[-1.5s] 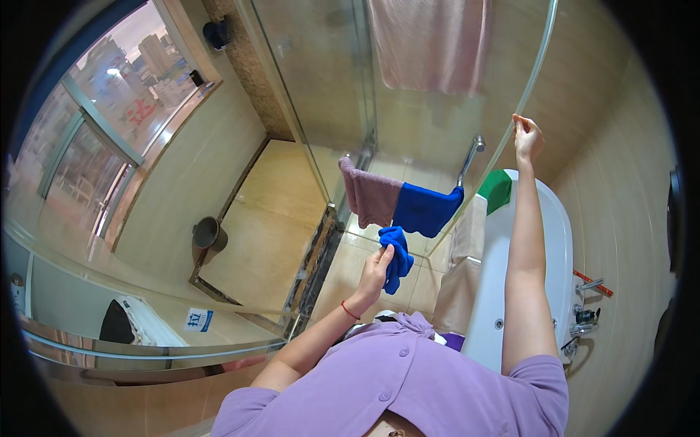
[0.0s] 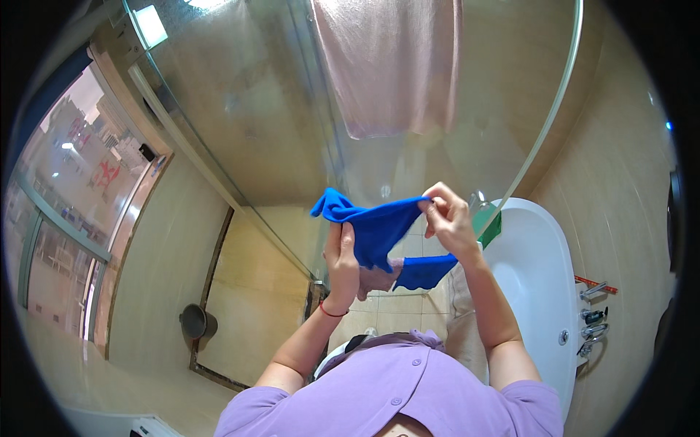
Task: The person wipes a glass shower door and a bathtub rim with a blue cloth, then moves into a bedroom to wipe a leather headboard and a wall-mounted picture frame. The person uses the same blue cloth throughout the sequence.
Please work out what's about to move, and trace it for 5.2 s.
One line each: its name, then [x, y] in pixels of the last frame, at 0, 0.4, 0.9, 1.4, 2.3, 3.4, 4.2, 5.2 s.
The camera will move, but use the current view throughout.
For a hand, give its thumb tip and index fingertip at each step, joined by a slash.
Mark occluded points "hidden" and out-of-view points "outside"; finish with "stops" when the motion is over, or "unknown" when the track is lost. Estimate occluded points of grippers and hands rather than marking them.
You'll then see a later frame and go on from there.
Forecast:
blue cleaning cloth: [374, 226] [363, 52] [336, 83] [337, 84] [341, 118] [290, 215] [350, 182] [459, 111]
left hand: [346, 225]/[341, 207] outside [346, 99]/[318, 72] [292, 20]/outside [362, 130]/[344, 105] [295, 219]/[278, 208] [364, 187]/[350, 169] [464, 128]/[466, 108]
right hand: [419, 201]/[420, 203] outside [344, 96]/[325, 65] [319, 6]/outside [361, 135]/[357, 105] [311, 228]/[291, 215] [371, 195]/[358, 180] [479, 114]/[507, 92]

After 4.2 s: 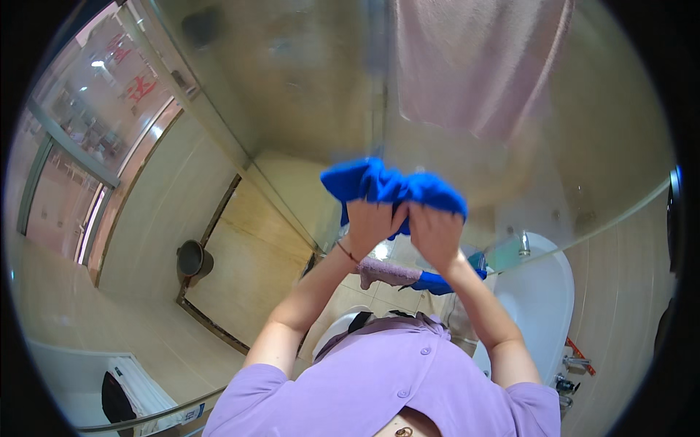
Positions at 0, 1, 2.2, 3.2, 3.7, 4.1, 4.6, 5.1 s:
blue cleaning cloth: [394, 191] [553, 170] [516, 242] [493, 252] [481, 236] [472, 153] [398, 249] [334, 172]
left hand: [408, 202]/[400, 177] [549, 190]/[561, 169] [521, 249]/[533, 241] [464, 255]/[465, 251] [469, 240]/[467, 232] [427, 163]/[399, 122] [395, 261]/[391, 249] [338, 176]/[321, 162]
right hand: [413, 214]/[405, 194] [572, 186]/[609, 177] [534, 243]/[525, 230] [516, 250]/[512, 247] [483, 251]/[503, 249] [493, 186]/[518, 154] [424, 270]/[419, 262] [361, 195]/[344, 174]

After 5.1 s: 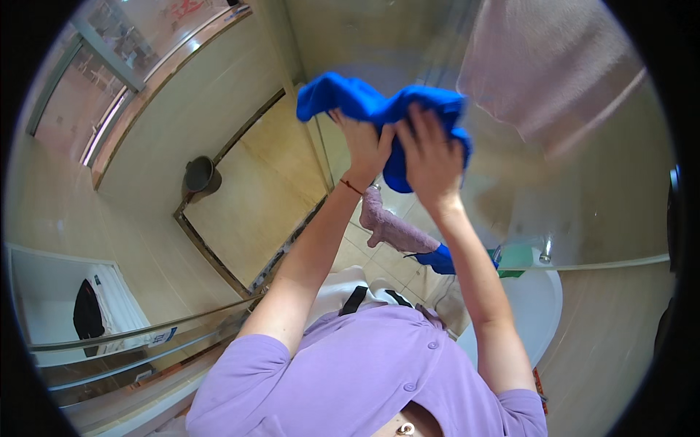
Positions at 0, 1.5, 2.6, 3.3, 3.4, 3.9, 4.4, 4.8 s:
blue cleaning cloth: [388, 115] [369, 183] [563, 207] [385, 101] [379, 126] [540, 157] [441, 173] [429, 145]
left hand: [390, 120]/[376, 101] [374, 188]/[393, 191] [536, 228]/[543, 203] [380, 129]/[357, 109] [369, 140]/[352, 126] [515, 165]/[514, 130] [442, 180]/[449, 164] [439, 156]/[433, 142]
right hand: [410, 147]/[400, 119] [376, 207]/[371, 186] [582, 221]/[602, 234] [352, 107]/[349, 89] [359, 135]/[352, 121] [540, 149]/[587, 155] [445, 198]/[453, 183] [437, 172]/[438, 159]

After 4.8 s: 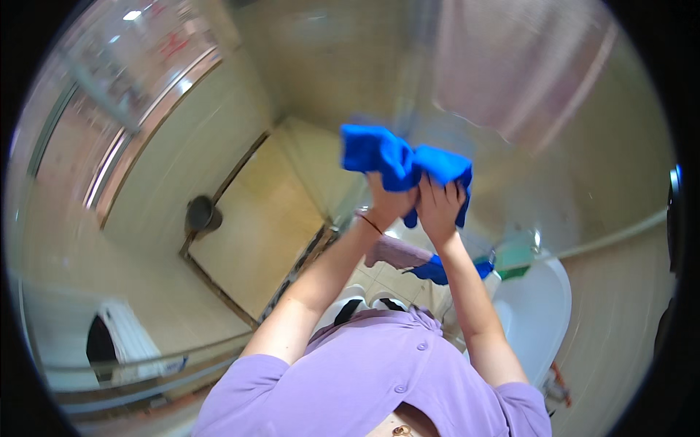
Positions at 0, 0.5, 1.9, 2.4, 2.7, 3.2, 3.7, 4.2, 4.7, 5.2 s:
blue cleaning cloth: [408, 164] [334, 249] [59, 363] [142, 356] [60, 367] [116, 372] [145, 362] [183, 364] [105, 353] [159, 353]
left hand: [418, 173]/[411, 161] [349, 272]/[336, 256] [59, 361]/[52, 359] [149, 352]/[138, 347] unknown
right hand: [419, 188]/[417, 176] [350, 257]/[339, 247] [57, 360]/[46, 357] [147, 358]/[140, 356] unknown

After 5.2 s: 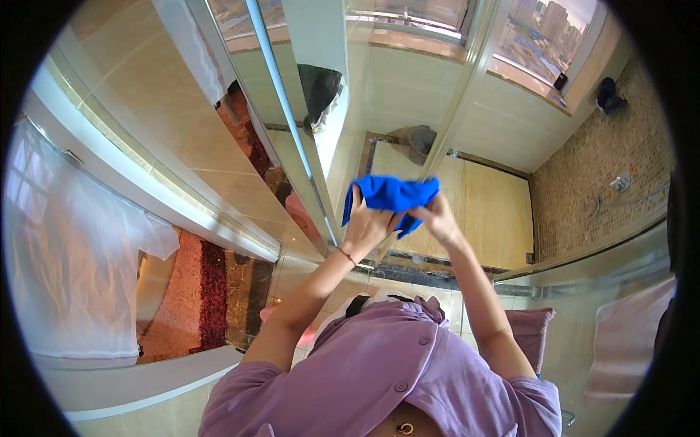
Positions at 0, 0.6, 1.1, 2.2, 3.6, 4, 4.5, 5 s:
blue cleaning cloth: [392, 197] [386, 209] [385, 221] [395, 170] [398, 186] [415, 200] [384, 259] [335, 277]
left hand: [404, 211]/[403, 196] [398, 217]/[398, 204] [389, 233]/[392, 218] [420, 187]/[421, 167] [418, 207]/[405, 187] [433, 226]/[414, 201] [361, 255]/[359, 248] [297, 281]/[294, 281]
right hand: [410, 204]/[407, 193] [403, 210]/[403, 210] [400, 222]/[397, 221] [432, 127]/[392, 141] [422, 172]/[401, 167] [426, 187]/[424, 184] [389, 232]/[391, 240] [353, 263]/[357, 254]

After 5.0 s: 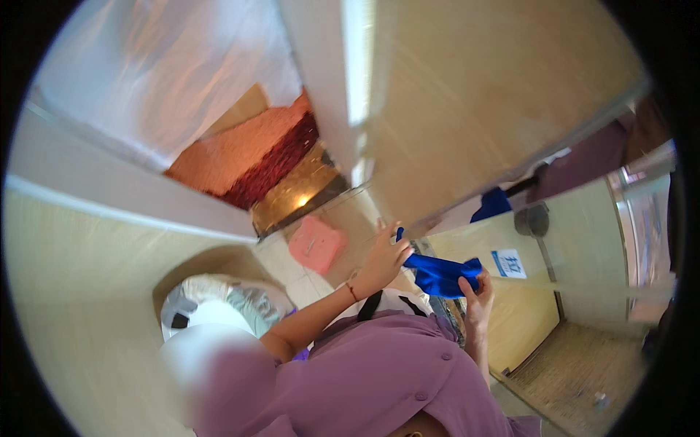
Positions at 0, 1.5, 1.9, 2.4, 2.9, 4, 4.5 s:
blue cleaning cloth: [443, 275] [315, 305] [295, 318] [265, 320] [238, 334] [210, 262] [202, 288]
left hand: [413, 250]/[408, 246] [303, 337]/[301, 329] [287, 343]/[286, 334] [273, 342]/[264, 328] [243, 336]/[238, 333] [213, 290]/[211, 292] [213, 310]/[222, 316]
right hand: [463, 279]/[472, 275] [331, 275]/[324, 275] [303, 283]/[302, 283] [258, 305]/[252, 295] [238, 331]/[229, 323] [206, 240]/[205, 238] [193, 266]/[190, 259]

